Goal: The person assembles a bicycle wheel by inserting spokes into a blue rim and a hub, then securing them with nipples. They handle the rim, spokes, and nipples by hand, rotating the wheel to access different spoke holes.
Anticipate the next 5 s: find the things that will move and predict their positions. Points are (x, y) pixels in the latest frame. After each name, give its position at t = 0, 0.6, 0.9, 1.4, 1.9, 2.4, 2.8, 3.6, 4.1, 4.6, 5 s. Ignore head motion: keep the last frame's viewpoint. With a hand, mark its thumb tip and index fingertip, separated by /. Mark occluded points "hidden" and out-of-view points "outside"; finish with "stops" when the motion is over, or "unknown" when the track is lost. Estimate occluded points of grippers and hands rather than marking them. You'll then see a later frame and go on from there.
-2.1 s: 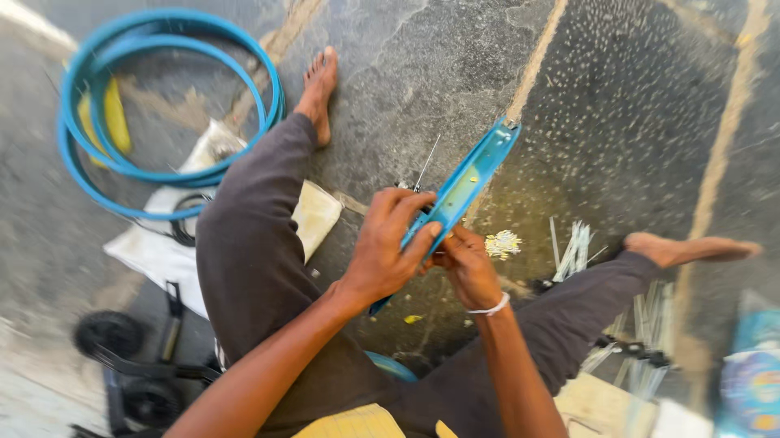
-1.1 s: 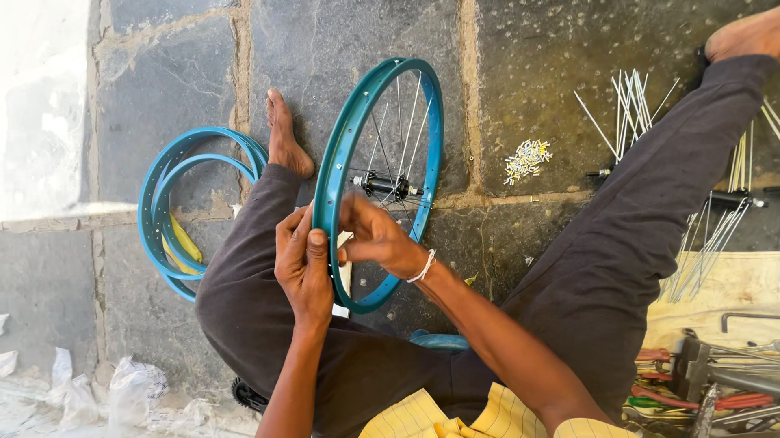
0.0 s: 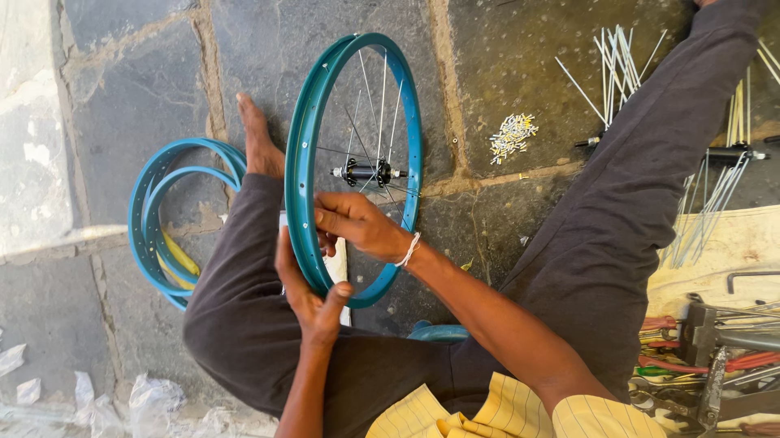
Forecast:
blue bicycle wheel with hub and spokes: (355, 170) (347, 173) (355, 178) (358, 176) (348, 171) (347, 181) (344, 190) (356, 185) (375, 193) (360, 189) (378, 214)
left hand: (342, 279)/(290, 229) (383, 254)/(353, 250) (402, 249)/(376, 252) (398, 256)/(365, 235) (390, 252)/(363, 249) (394, 250)/(368, 227) (411, 249)/(372, 226) (336, 251)/(339, 227) (318, 247)/(312, 209) (314, 256)/(337, 254) (326, 284)/(348, 281)
right hand: (310, 225)/(298, 220) (532, 173)/(540, 171) (524, 174)/(534, 175) (528, 173)/(539, 173) (538, 150)/(544, 147) (527, 163)/(541, 161) (425, 209)/(414, 201) (378, 215)/(366, 217) (338, 227)/(331, 237) (428, 169)/(432, 159) (420, 177)/(421, 175)

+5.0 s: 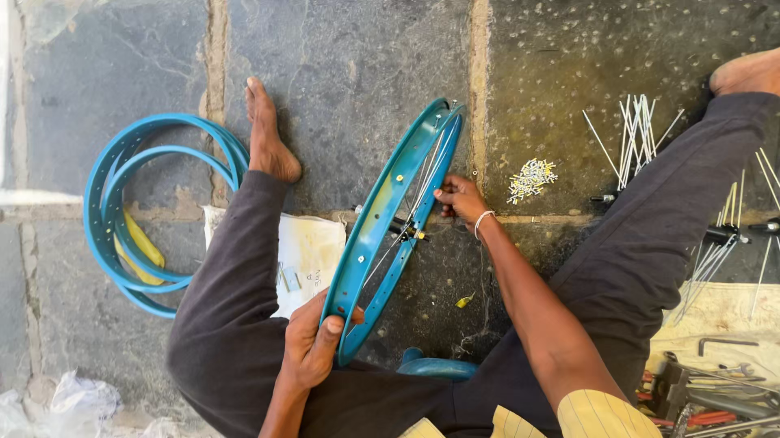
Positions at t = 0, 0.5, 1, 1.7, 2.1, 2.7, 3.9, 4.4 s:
blue bicycle wheel with hub and spokes: (392, 231) (399, 233) (389, 235) (379, 238) (379, 237) (381, 232) (391, 175) (389, 184)
left hand: (337, 319)/(357, 311) (341, 321)/(359, 321) (323, 304)/(323, 273) (316, 309)/(306, 281) (310, 308)/(302, 280) (310, 311)/(301, 283) (379, 194)/(378, 194) (318, 155)/(329, 126)
right hand: (437, 191)/(437, 188) (438, 181)/(441, 181) (339, 295)/(324, 298) (337, 312)/(312, 292) (321, 301)/(310, 302) (320, 299)/(304, 300) (347, 131)/(347, 119) (378, 124)/(383, 57)

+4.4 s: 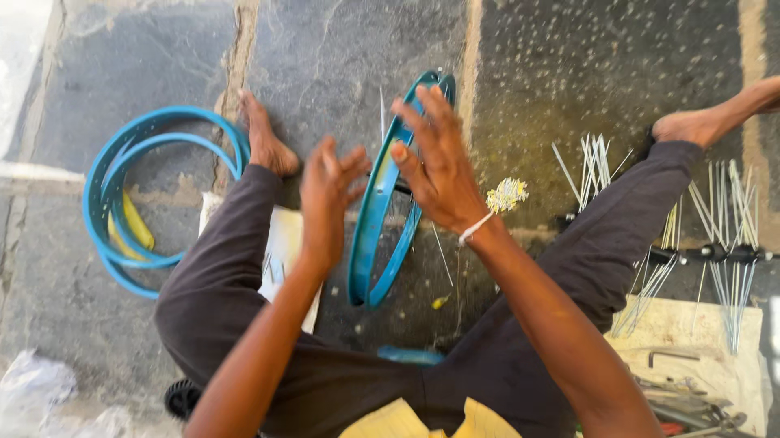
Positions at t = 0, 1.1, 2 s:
left hand: (338, 167)/(344, 149) (405, 256)/(380, 219) (408, 252)/(383, 218)
right hand: (395, 143)/(402, 95) (389, 219)/(416, 194) (409, 219)/(408, 231)

